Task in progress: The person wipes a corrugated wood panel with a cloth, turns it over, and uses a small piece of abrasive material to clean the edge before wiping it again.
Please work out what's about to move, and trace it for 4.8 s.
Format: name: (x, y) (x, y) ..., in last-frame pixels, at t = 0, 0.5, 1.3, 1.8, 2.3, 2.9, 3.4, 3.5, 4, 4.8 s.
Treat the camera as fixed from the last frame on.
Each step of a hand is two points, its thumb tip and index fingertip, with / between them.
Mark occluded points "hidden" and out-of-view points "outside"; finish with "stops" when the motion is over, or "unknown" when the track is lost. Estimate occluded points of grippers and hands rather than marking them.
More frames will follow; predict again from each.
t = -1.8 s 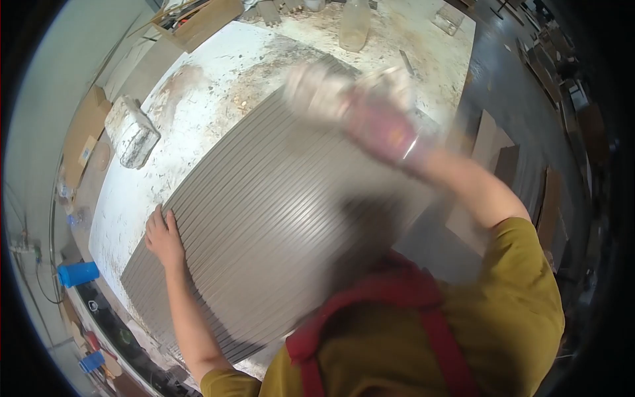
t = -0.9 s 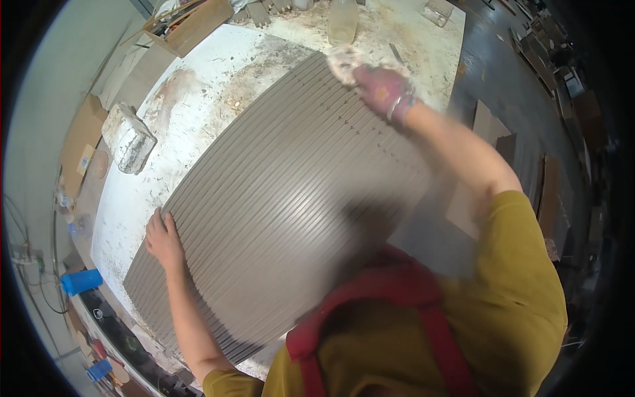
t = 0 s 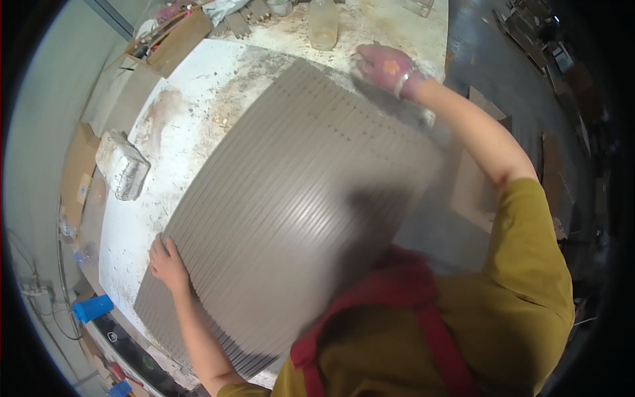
stained white cloth: (363, 69) (337, 112) (353, 143) (410, 86) (395, 115) (422, 114) (439, 142) (425, 132) (473, 126) (445, 109)
left hand: (168, 239)/(158, 234) (166, 243)/(155, 237) (320, 311)/(299, 285) stops
right hand: (357, 63)/(359, 61) (353, 134)/(350, 125) (372, 153)/(368, 146) (415, 100)/(410, 99) (400, 143)/(404, 140) (427, 133)/(423, 122) (433, 166)/(428, 162) (428, 163)/(425, 155) (477, 107)/(473, 101) (431, 133)/(432, 130)

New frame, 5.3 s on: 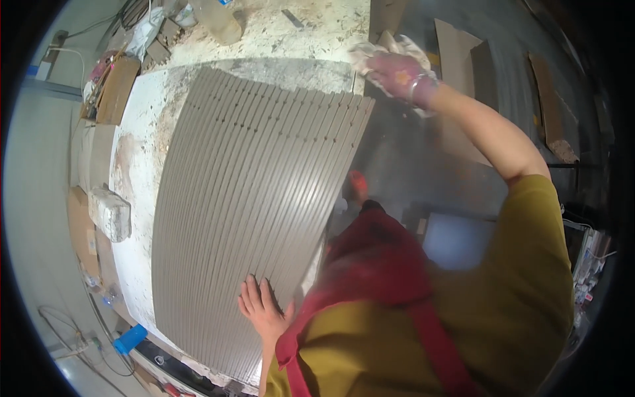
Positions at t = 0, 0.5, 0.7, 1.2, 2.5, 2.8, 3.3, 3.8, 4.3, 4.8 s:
stained white cloth: (382, 56) (404, 56) (330, 67) (225, 168) (280, 58) (270, 33) (287, 34) (282, 42) (290, 60) (300, 72)
clear plastic bottle: (218, 21) (218, 21) (218, 21) (218, 21) (218, 21) (218, 21) (218, 21) (218, 21) (204, 25) (252, 43)
left hand: (292, 303)/(263, 282) (292, 299)/(264, 281) (298, 301)/(269, 280) (294, 311)/(256, 298) (205, 37)/(210, 49) (209, 16)/(211, 31) (252, 9)/(239, 9) (239, 20)/(250, 29) (227, 23)/(201, 24) (236, 55)/(246, 27)
right hand: (369, 75)/(364, 64) (395, 41)/(398, 30) (350, 84)/(340, 48) (242, 208)/(232, 191) (292, 8)/(286, 20) outside/(291, 5) outside (312, 5)/(278, 23) (311, 44)/(299, 44) (314, 42)/(300, 46)

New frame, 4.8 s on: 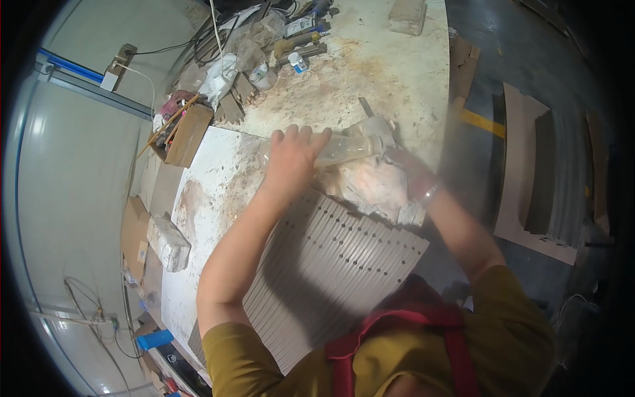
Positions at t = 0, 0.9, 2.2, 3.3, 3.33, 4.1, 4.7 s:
stained white cloth: (371, 179) (374, 177) (382, 148) (259, 288) (266, 279) (211, 316) (196, 338)
clear plastic bottle: (327, 150) (302, 145) (275, 104) stops
left hand: (311, 159)/(323, 131) (284, 147)/(301, 128) (279, 133)/(243, 121) (188, 352)/(194, 340) stops
right hand: (388, 148)/(374, 147) (388, 155)/(377, 158) (420, 136)/(409, 140) (274, 303)/(260, 285) (280, 294)/(266, 275) (223, 323)/(208, 313) (209, 348)/(193, 340)

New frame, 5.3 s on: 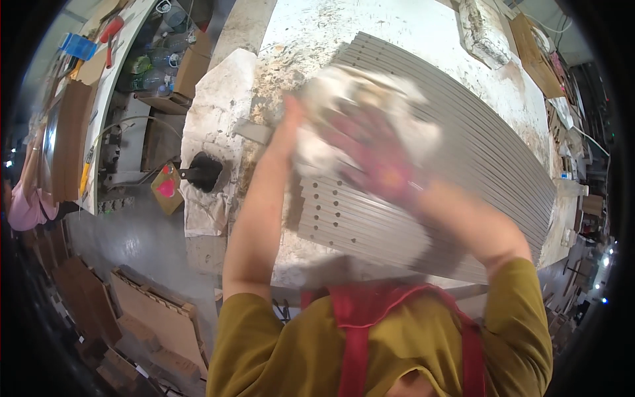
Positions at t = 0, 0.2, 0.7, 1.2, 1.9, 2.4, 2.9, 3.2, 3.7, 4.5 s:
stained white cloth: (362, 114) (407, 129) (440, 158) (462, 168) (422, 107) (378, 75) (373, 69) (446, 112) (453, 147) (380, 111)
left hand: (278, 93)/(312, 84) (268, 107)/(307, 94) (276, 137)/(308, 115) (278, 144)/(308, 118) (302, 86)/(323, 83) (297, 82)/(320, 90) (292, 85)/(318, 88) (299, 86)/(327, 82) (296, 114)/(312, 104) (300, 136)/(309, 124)
right hand: (356, 175)/(337, 133) (392, 189)/(376, 148) (426, 205)/(413, 165) (438, 214)/(439, 179) (405, 149)/(399, 115) (357, 117)/(350, 87) (346, 107)/(342, 78) (419, 131)/(420, 105) (439, 175)/(439, 149) (370, 163)/(355, 134)

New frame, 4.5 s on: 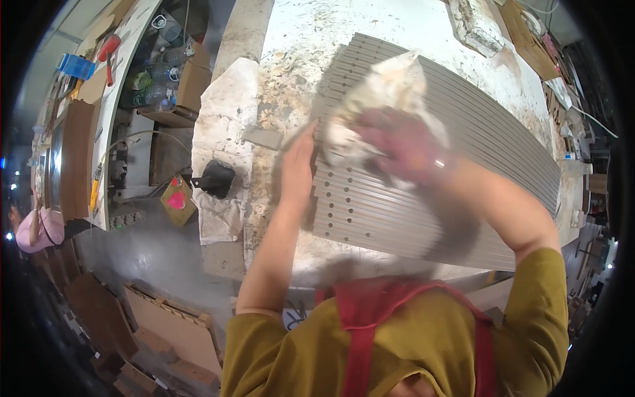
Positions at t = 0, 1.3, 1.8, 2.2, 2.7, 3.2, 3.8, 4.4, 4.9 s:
stained white cloth: (385, 107) (373, 109) (353, 143) (383, 155) (410, 160) (368, 135) (358, 130) (360, 123) (374, 159)
left hand: (309, 136)/(317, 125) (307, 141)/(309, 131) (338, 235)/(321, 190) (332, 240)/(314, 183) (327, 198)/(312, 161) (331, 199)/(314, 162) (324, 197)/(323, 176) (320, 204)/(303, 162) (337, 239)/(319, 198)
right hand: (378, 158)/(362, 131) (361, 150)/(349, 118) (334, 198)/(322, 170) (358, 203)/(342, 174) (388, 201)/(378, 176) (353, 192)/(333, 168) (331, 184)/(316, 157) (344, 162)/(336, 134) (351, 213)/(335, 186)

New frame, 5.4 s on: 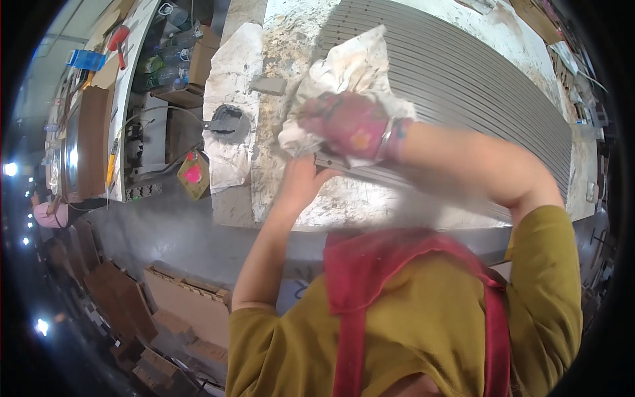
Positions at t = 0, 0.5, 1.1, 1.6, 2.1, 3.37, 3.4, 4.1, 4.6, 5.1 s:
stained white cloth: (345, 87) (327, 99) (355, 97) (389, 90) (554, 177) (518, 190) (518, 192) (547, 153) (446, 60) (508, 106)
left hand: (338, 177)/(322, 142) (329, 172)/(322, 148) (311, 163)/(301, 134) (289, 109)/(298, 96) (377, 185)/(388, 126) (379, 190)/(390, 131) (377, 192)/(391, 132) (305, 40)/(319, 40) (304, 3)/outside (402, 20)/(396, 6)
right hand: (334, 138)/(313, 120) (315, 161)/(297, 141) (379, 122)/(368, 97) (352, 142)/(342, 114) (545, 182)/(552, 173) (488, 224)/(486, 208) (491, 225)/(488, 209) (536, 147)/(542, 140) (433, 66)/(433, 59) (480, 107)/(488, 88)

